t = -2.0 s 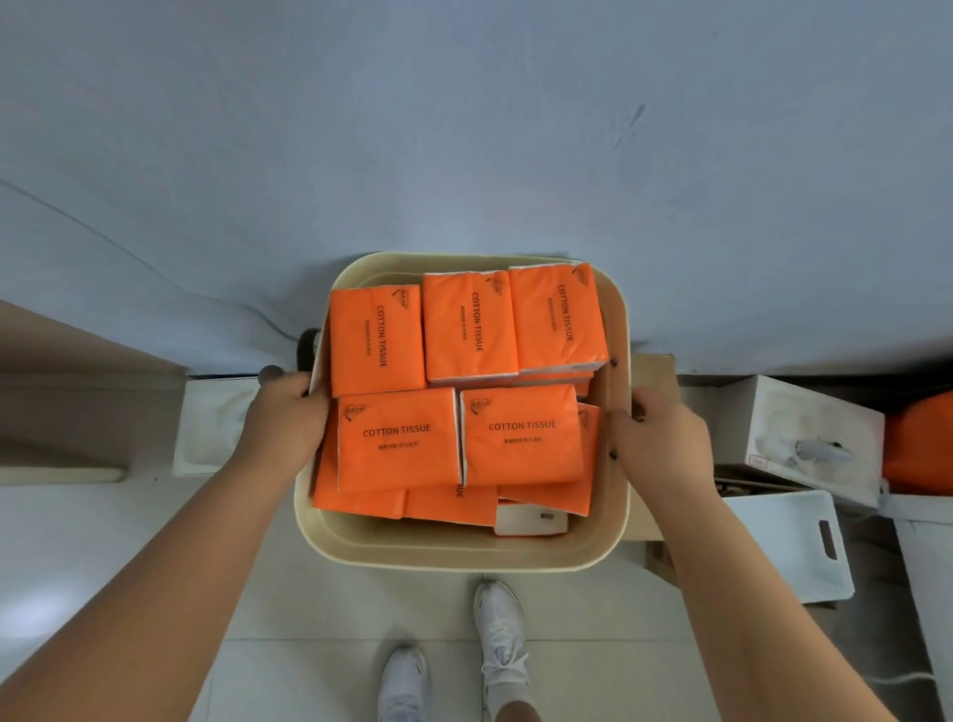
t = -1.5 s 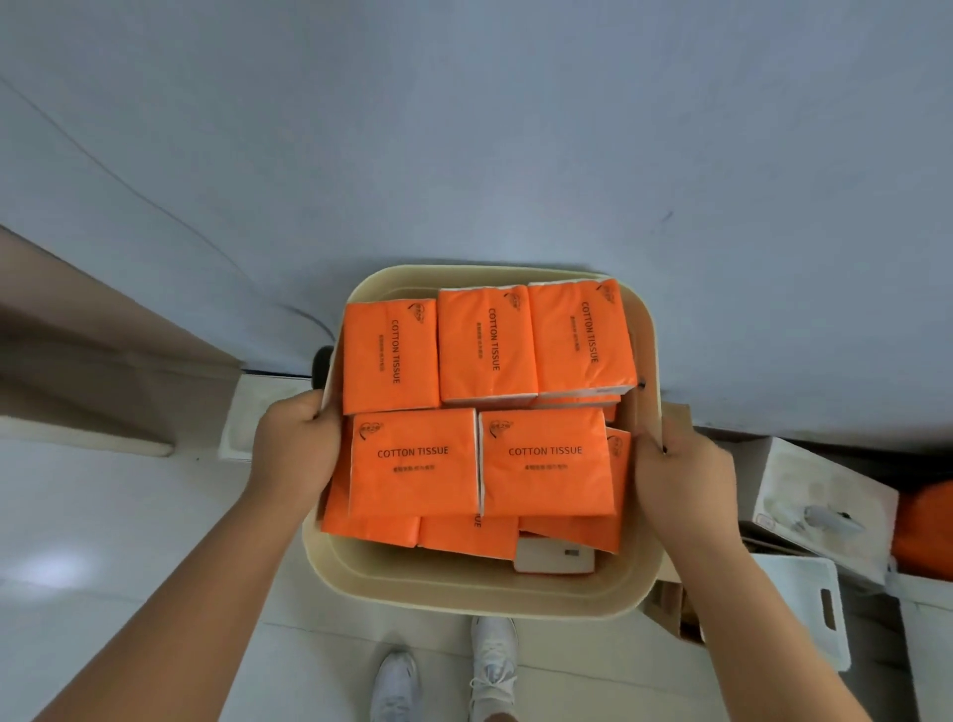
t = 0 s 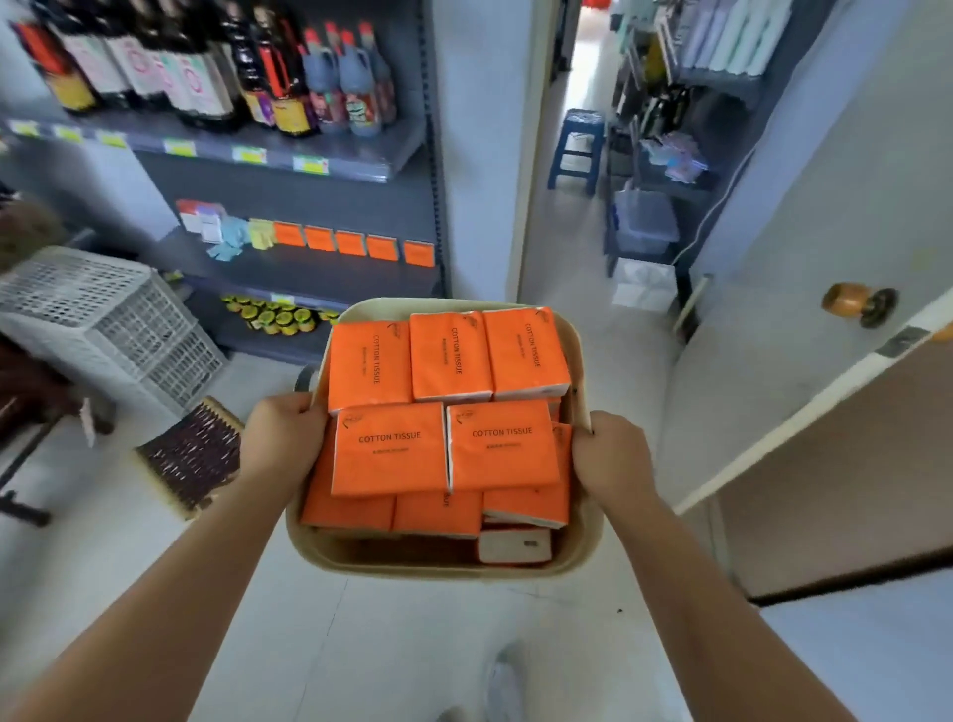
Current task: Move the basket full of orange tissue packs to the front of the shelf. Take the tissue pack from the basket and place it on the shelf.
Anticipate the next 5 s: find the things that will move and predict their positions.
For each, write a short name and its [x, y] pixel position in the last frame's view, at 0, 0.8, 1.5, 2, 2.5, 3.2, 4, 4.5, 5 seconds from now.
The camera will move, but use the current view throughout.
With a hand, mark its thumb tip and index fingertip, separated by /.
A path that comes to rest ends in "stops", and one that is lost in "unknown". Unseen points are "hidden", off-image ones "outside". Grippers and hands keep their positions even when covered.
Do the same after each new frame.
beige plastic basket: [445, 439] [193, 341] [184, 245] [224, 227] [275, 225] [292, 244] [304, 368] [326, 383] [340, 387]
orange tissue pack: [369, 363] [123, 315] [136, 235] [198, 217] [262, 215] [283, 228] [291, 340] [311, 360] [330, 366]
orange tissue pack: [526, 350] [263, 275] [240, 212] [280, 208] [332, 213] [344, 238] [346, 357] [360, 374] [377, 372]
orange tissue pack: [450, 354] [206, 301] [199, 233] [248, 222] [305, 223] [320, 241] [318, 352] [336, 369] [357, 372]
orange tissue pack: [389, 448] [158, 374] [156, 273] [198, 246] [255, 241] [268, 254] [277, 369] [303, 386] [324, 390]
orange tissue pack: [503, 444] [255, 344] [227, 258] [256, 248] [305, 248] [308, 266] [310, 380] [334, 396] [356, 398]
left hand: [322, 388]/[313, 437] [80, 352]/[96, 382] [105, 254]/[106, 279] [170, 235]/[168, 247] [232, 230]/[233, 236] [259, 242]/[251, 238] [274, 351]/[270, 355] [293, 372]/[296, 370] [310, 375]/[312, 378]
right hand: [584, 428]/[582, 454] [330, 323]/[328, 337] [290, 248]/[287, 259] [313, 247]/[306, 253] [352, 252]/[346, 256] [351, 271]/[343, 283] [350, 387]/[340, 390] [367, 399]/[361, 403] [387, 400]/[382, 406]

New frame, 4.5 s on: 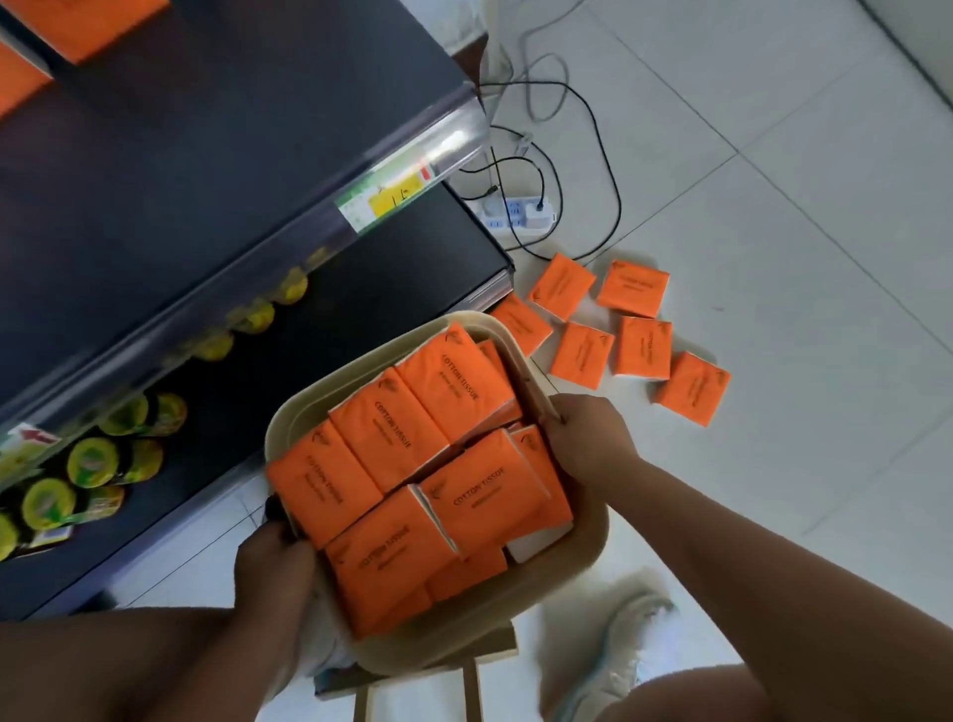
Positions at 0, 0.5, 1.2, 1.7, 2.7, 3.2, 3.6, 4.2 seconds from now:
beige plastic basket: [438, 491] [472, 459] [415, 529] stops
orange tissue pack: [323, 482] [364, 437] [350, 470] [366, 449] [355, 447] [255, 393] outside outside
orange tissue pack: [457, 383] [484, 338] [467, 389] [489, 347] [472, 331] [334, 331] [41, 254] outside
orange tissue pack: [389, 429] [426, 382] [423, 401] [423, 401] [423, 401] [423, 401] [423, 401] hidden
orange tissue pack: [390, 551] [432, 497] [398, 547] [398, 547] [398, 547] [398, 547] [398, 547] hidden
orange tissue pack: [485, 490] [517, 435] [518, 446] [518, 446] [518, 446] [518, 446] [518, 446] hidden
left hand: [313, 546]/[319, 538] [350, 501]/[364, 502] [307, 425]/[320, 422] [363, 434]/[357, 409] [343, 440]/[348, 393] [202, 404]/[199, 353] outside outside
right hand: [549, 416]/[544, 434] [574, 371]/[570, 389] [469, 369]/[495, 383] [497, 357]/[524, 338] [476, 322]/[490, 292] [370, 329]/[328, 278] [100, 266]/[11, 183] outside

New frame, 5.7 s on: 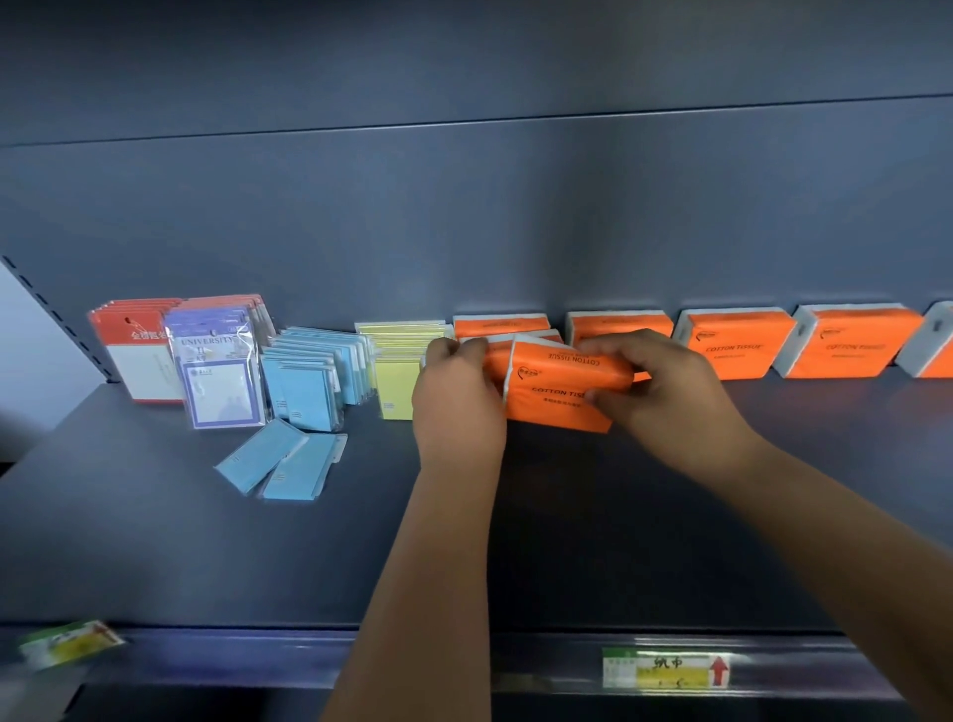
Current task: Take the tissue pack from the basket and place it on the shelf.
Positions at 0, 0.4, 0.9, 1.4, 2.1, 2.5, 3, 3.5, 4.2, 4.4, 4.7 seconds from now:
orange tissue pack: [566, 386] [556, 385] [517, 391] [507, 396] [508, 397] [507, 393] stops
left hand: [467, 372]/[481, 344] [445, 374]/[462, 347] [430, 324]/[447, 331] [466, 356]/[460, 339] [475, 346]/[458, 341] [536, 342]/[513, 327] [789, 448]/[734, 406] outside outside outside outside
right hand: [594, 396]/[580, 344] [588, 394]/[571, 343] [552, 400]/[533, 351] [531, 396]/[528, 349] [531, 400]/[536, 347] [578, 373]/[594, 334] [881, 462]/[880, 422] outside outside outside outside

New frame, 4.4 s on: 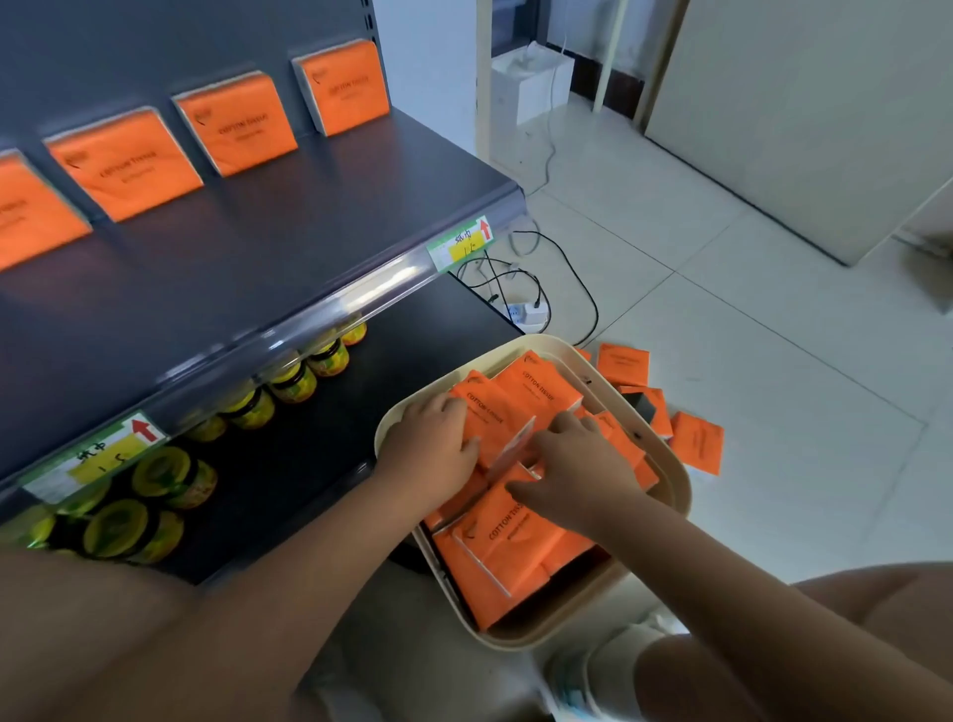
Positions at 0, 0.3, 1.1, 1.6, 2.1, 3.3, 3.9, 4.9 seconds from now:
orange tissue pack: [488, 418] [488, 419] [488, 432] [460, 366] [283, 312] outside outside outside
orange tissue pack: [508, 531] [507, 533] [509, 533] [520, 402] [376, 294] outside outside outside
left hand: [481, 434]/[471, 423] [489, 448]/[471, 388] [474, 442]/[449, 391] [445, 375]/[431, 358] [237, 328]/[220, 297] outside outside outside
right hand: [509, 482]/[524, 458] [500, 514]/[515, 467] [501, 507]/[497, 472] [537, 387]/[535, 371] [408, 274]/[414, 260] outside outside outside

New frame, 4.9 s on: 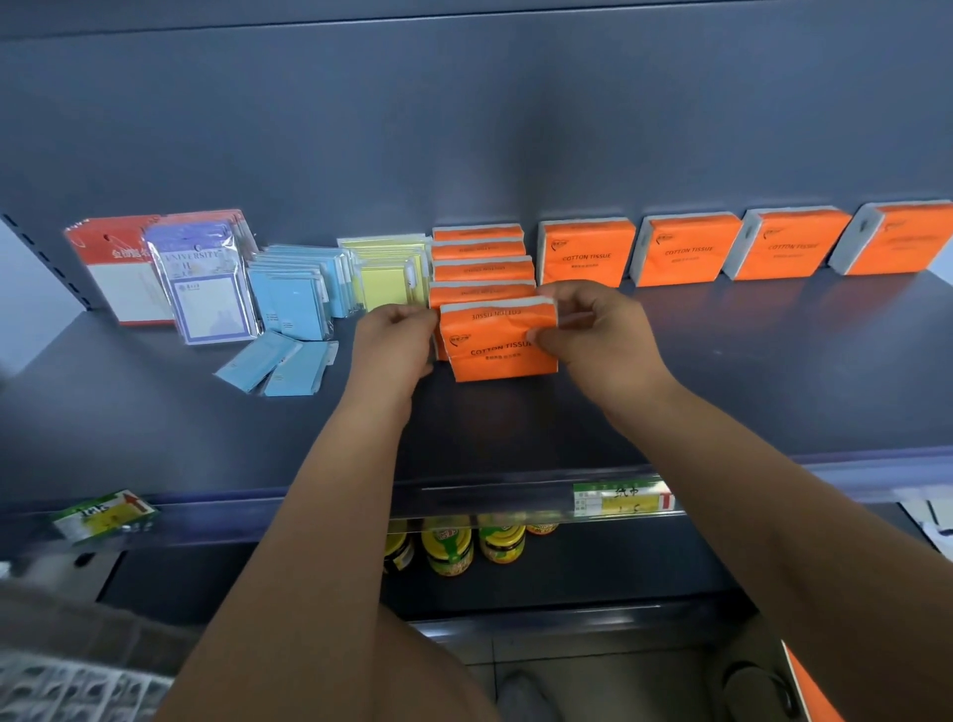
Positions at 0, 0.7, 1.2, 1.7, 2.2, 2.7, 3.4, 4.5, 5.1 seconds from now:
orange tissue pack: [481, 316] [484, 296] stops
orange tissue pack: outside outside outside outside outside outside outside outside [924, 488]
left hand: [437, 305]/[439, 315] [449, 289]/[442, 309] [505, 304]/[464, 277] [750, 360]/[690, 316] outside outside outside outside [854, 475]/[840, 434]
right hand: [533, 332]/[533, 296] [521, 331]/[538, 297] [556, 344]/[588, 299] [801, 397]/[826, 351] outside outside outside outside outside

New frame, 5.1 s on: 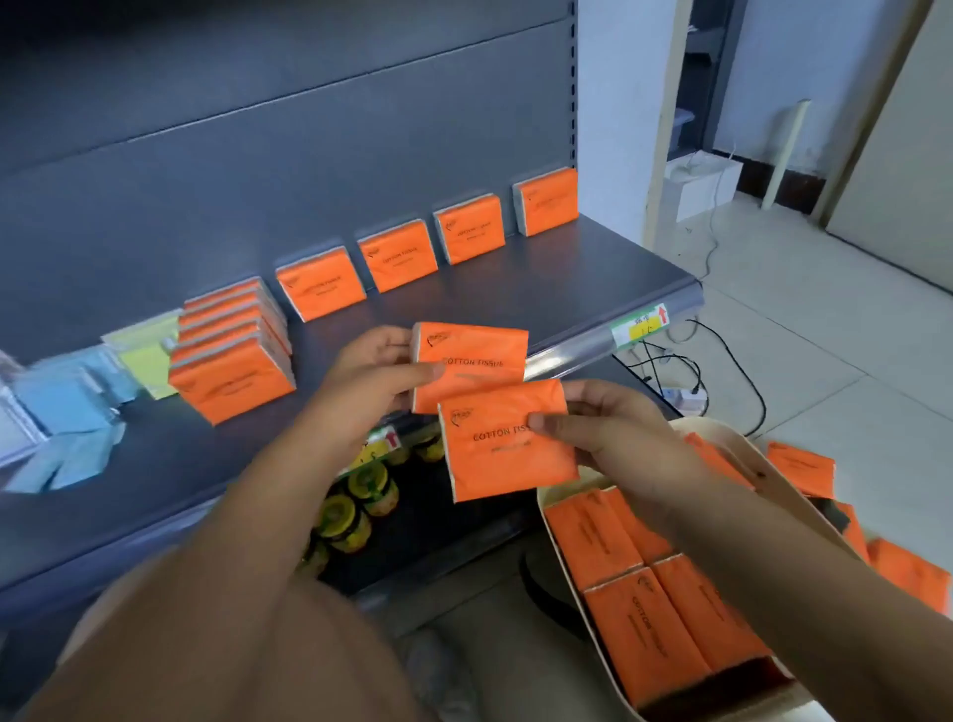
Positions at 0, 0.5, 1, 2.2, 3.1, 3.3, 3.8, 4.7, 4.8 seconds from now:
orange tissue pack: [508, 439] [275, 419] [201, 422] [218, 393] [188, 419] [191, 423] [195, 426] stops
orange tissue pack: [469, 366] [241, 366] [186, 388] [214, 405] [197, 386] [198, 385] [199, 382] [190, 385] [190, 385]
left hand: [437, 374]/[430, 351] [204, 395]/[195, 364] [144, 415]/[135, 380] [179, 421]/[170, 407] [162, 376]/[165, 396] [182, 387]/[164, 400] [177, 379]/[155, 399] [372, 347]/[346, 342] [404, 347]/[380, 346]
right hand: [539, 425]/[534, 405] [312, 394]/[312, 373] [238, 395]/[238, 373] [249, 378]/[252, 352] [228, 407]/[233, 381] [226, 409]/[221, 366] [234, 418]/[230, 363] [396, 342]/[421, 311] [431, 343]/[456, 311]

